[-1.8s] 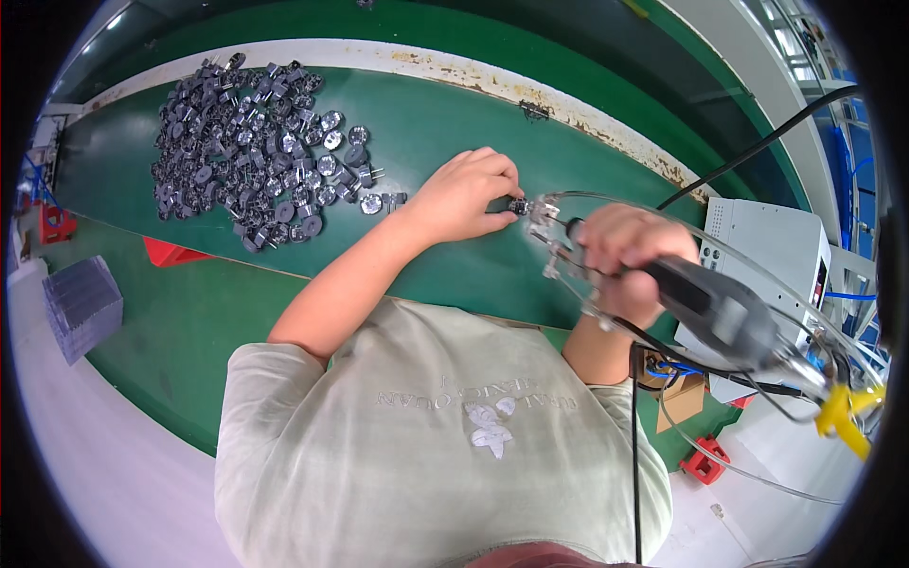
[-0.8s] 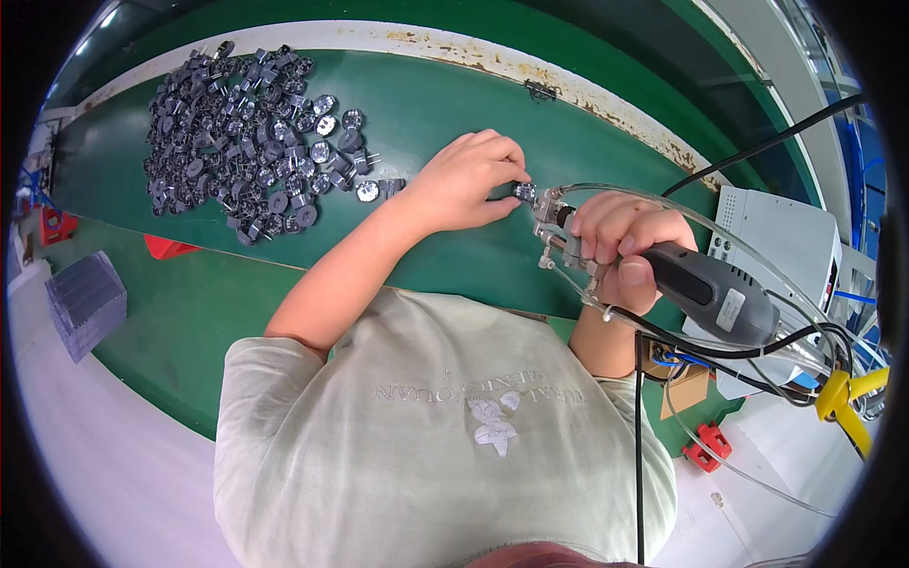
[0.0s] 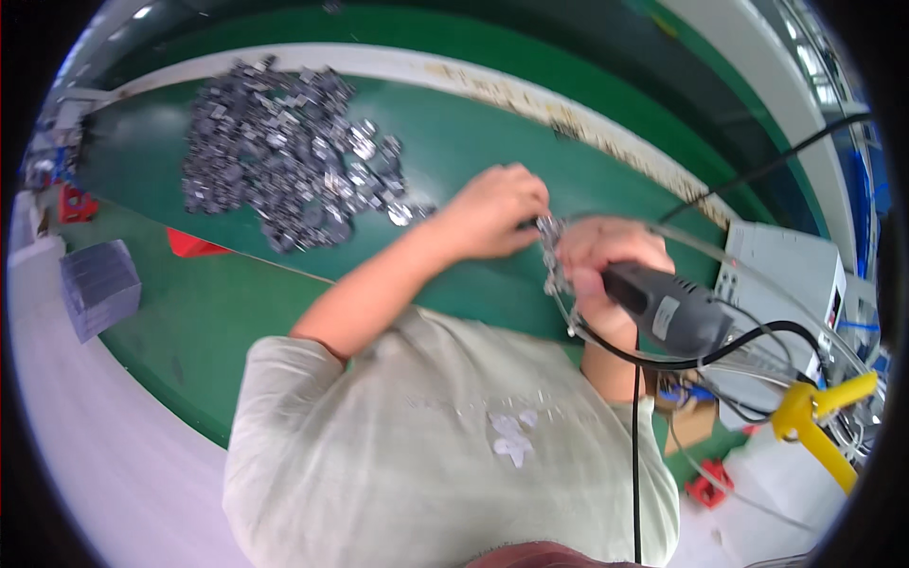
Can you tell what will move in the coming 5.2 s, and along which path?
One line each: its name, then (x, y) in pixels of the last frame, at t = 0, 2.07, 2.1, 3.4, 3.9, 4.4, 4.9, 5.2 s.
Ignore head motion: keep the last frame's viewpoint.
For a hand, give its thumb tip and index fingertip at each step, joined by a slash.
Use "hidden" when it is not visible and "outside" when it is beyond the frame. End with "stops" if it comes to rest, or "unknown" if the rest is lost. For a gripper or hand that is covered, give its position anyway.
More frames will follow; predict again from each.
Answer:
grey electric screwdriver: (650, 300) (710, 327) (710, 327) (696, 306) (693, 307) (691, 306) (682, 295) (707, 341)
round black plug insert: (544, 223) (574, 48) stops
right hand: (564, 272)/(589, 265) (667, 330)/(667, 289) (667, 329)/(667, 289) (646, 300)/(646, 269) (640, 299)/(644, 270) (639, 297)/(641, 269) (607, 270)/(629, 261) (675, 351)/(665, 302)

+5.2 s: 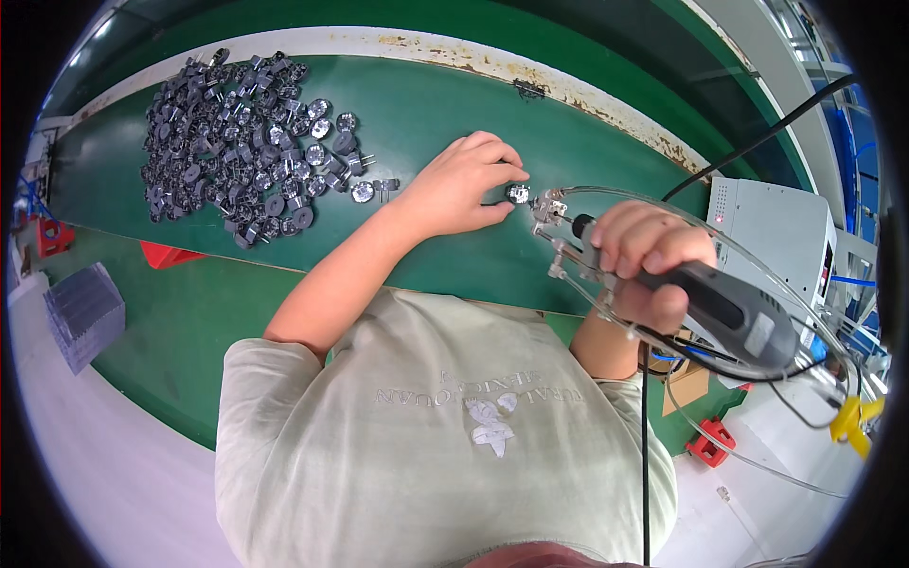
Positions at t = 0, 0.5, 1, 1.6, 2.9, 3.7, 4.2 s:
grey electric screwdriver: (702, 298) (676, 275) (660, 276) (715, 298) (690, 285) (682, 269) (675, 263)
round black plug insert: (518, 193) (517, 192) (515, 195) (523, 36) outside hidden hidden
round black plug insert: (386, 187) (386, 187) (386, 187) hidden (494, 187) (503, 192) (504, 193)
left hand: (506, 205)/(517, 184) (504, 206)/(516, 185) (504, 206)/(515, 185) (515, 62)/(513, 32) (492, 205)/(505, 167) (491, 207)/(501, 184) (493, 207)/(502, 183)
right hand: (668, 311)/(651, 259) (633, 285)/(620, 242) (578, 251)/(591, 239) (664, 310)/(680, 248) (619, 265)/(640, 248) (629, 260)/(630, 235) (618, 253)/(622, 230)

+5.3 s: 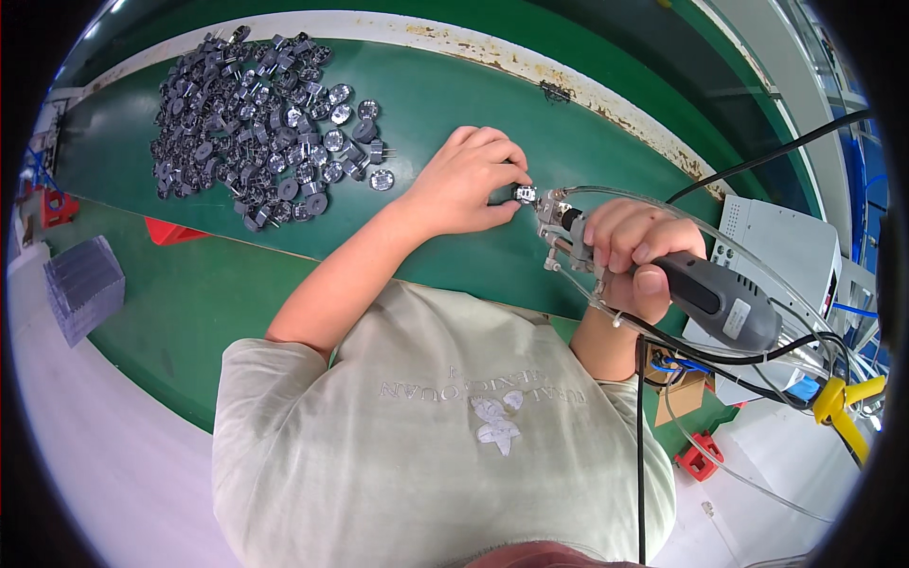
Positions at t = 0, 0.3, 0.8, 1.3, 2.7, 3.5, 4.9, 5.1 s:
grey electric screwdriver: (692, 287) (692, 286) (690, 285) (688, 282) (731, 338) (708, 287) (720, 302) (717, 300)
round black plug insert: (525, 193) (523, 190) (522, 189) (520, 184) (563, 133) outside stops
left hand: (510, 203)/(522, 186) (511, 204)/(524, 186) (511, 204)/(524, 186) (511, 204)/(526, 185) (529, 142)/(534, 122) (512, 201)/(535, 150) (530, 215)/(536, 191) (528, 211)/(536, 187)
right hand: (647, 284)/(643, 252) (637, 288)/(641, 253) (633, 290)/(640, 251) (624, 280)/(631, 247) (710, 372)/(708, 306) (674, 302)/(667, 246) (690, 315)/(682, 270) (682, 308)/(679, 267)

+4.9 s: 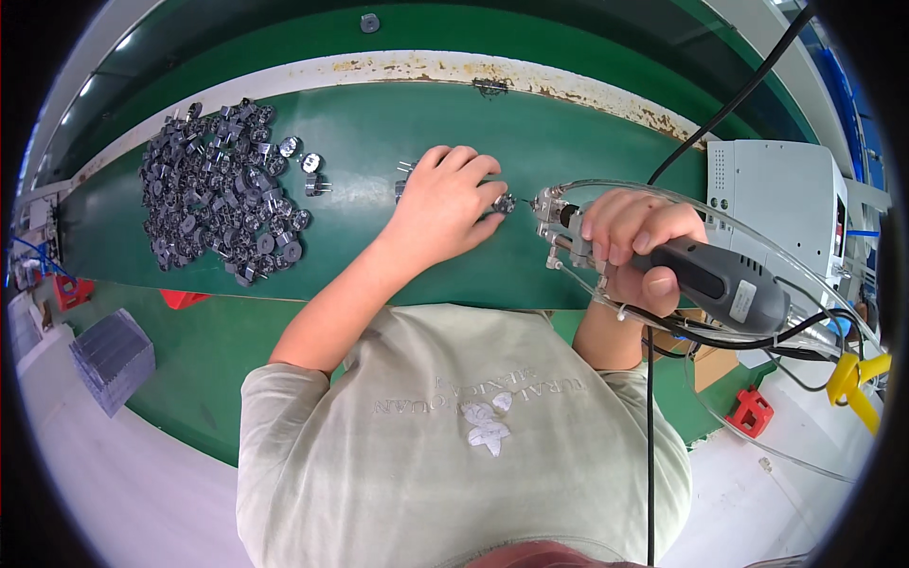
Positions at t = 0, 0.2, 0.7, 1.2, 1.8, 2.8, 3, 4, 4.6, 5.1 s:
grey electric screwdriver: (693, 270) (688, 269) (675, 259) (638, 233) (678, 276) (633, 253) (719, 318) (690, 273) (694, 277) (678, 258)
round black plug insert: (501, 203) (503, 196) (505, 195) (503, 197) (503, 199) (505, 202) (502, 204) (207, 52) stops
left hand: (497, 216)/(496, 191) (494, 212)/(496, 187) (496, 211)/(498, 189) (496, 210)/(497, 192) (495, 209)/(499, 189) (494, 210)/(498, 195) (494, 209)/(493, 194) (488, 203)/(500, 174) (481, 204)/(499, 166) (493, 205)/(496, 184)
right hand: (656, 293)/(643, 243) (646, 287)/(637, 241) (625, 265)/(622, 224) (537, 208)/(574, 209) (608, 273)/(624, 244) (543, 264)/(575, 241) (662, 339)/(672, 289) (614, 277)/(634, 243) (619, 282)/(636, 243) (618, 261)/(619, 224)

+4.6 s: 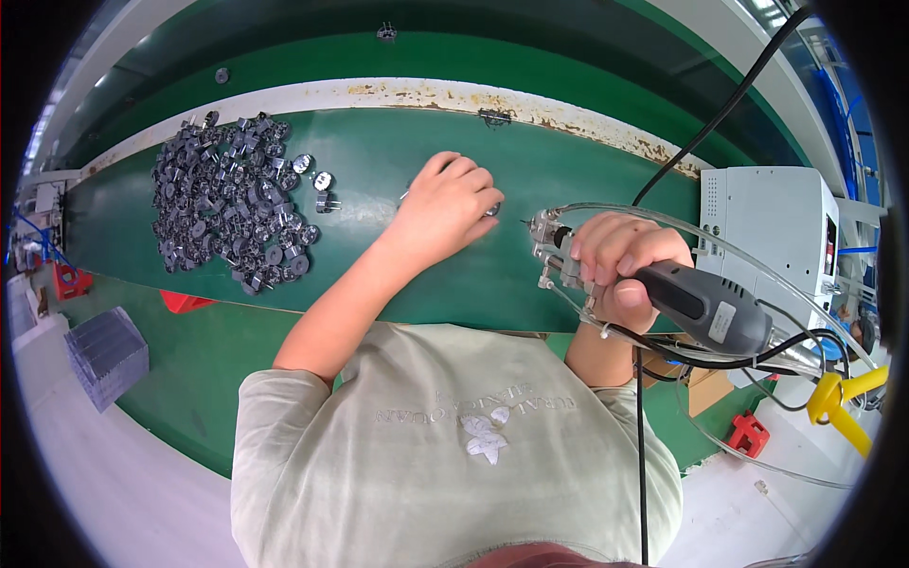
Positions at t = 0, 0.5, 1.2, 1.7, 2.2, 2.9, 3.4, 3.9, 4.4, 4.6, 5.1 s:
grey electric screwdriver: (677, 294) (662, 277) (641, 268) (675, 309) (661, 289) (650, 290) (649, 286) (611, 295) (690, 292) (676, 288) (665, 287)
round black plug insert: (491, 209) (493, 214) (477, 213) (476, 229) (489, 224) (482, 222) (478, 219) (480, 226) (452, 42) (429, 11) (429, 11)
round black plug insert: hidden hidden hidden hidden hidden hidden hidden hidden (462, 202) (462, 202) (488, 217)
left hand: (482, 229)/(500, 193) (493, 230)/(496, 210) (496, 231)/(498, 213) (495, 234)/(502, 208) (500, 235)/(509, 212) (501, 235)/(506, 217) (501, 236)/(506, 217) (498, 239)/(505, 222) (463, 70)/(460, 47) (464, 135)/(482, 90) (478, 232)/(503, 206)
right hand: (606, 300)/(624, 265) (606, 280)/(609, 247) (557, 251)/(580, 240) (617, 320)/(628, 274) (602, 302)/(609, 261) (601, 300)/(604, 268) (597, 299)/(603, 268) (524, 286)/(551, 269) (642, 309)/(645, 266) (624, 297)/(630, 258) (614, 302)/(611, 260)

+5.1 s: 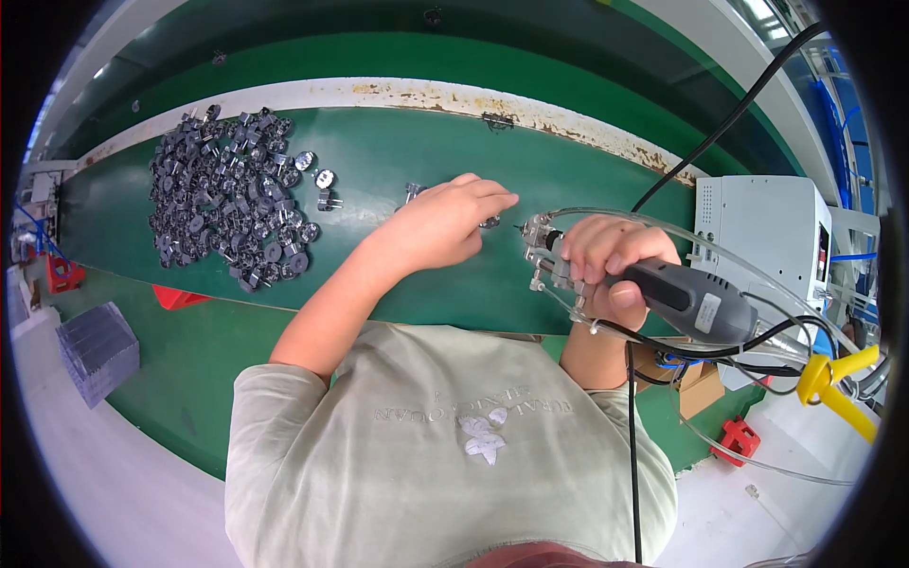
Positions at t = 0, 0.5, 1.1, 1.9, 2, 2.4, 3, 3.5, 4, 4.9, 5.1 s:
grey electric screwdriver: (665, 290) (646, 273) (639, 269) (667, 310) (677, 318) (679, 321) (663, 317) (647, 321) (639, 275) (634, 282) (648, 299)
left hand: (477, 234)/(502, 209) (485, 236)/(499, 212) (486, 239)/(500, 213) (496, 237)/(499, 229) (499, 236)/(500, 228) (504, 236)/(498, 226) (500, 238)/(493, 229) (496, 235)/(496, 222) (487, 236)/(490, 215) (490, 236)/(490, 215) (495, 234)/(495, 217)
right hand: (616, 304)/(612, 263) (598, 284)/(598, 247) (593, 283)/(588, 244) (640, 359)/(633, 295) (650, 366)/(641, 300) (655, 372)/(644, 303) (638, 374)/(631, 303) (597, 366)/(606, 293) (602, 289)/(599, 252) (593, 302)/(595, 259) (613, 330)/(616, 280)

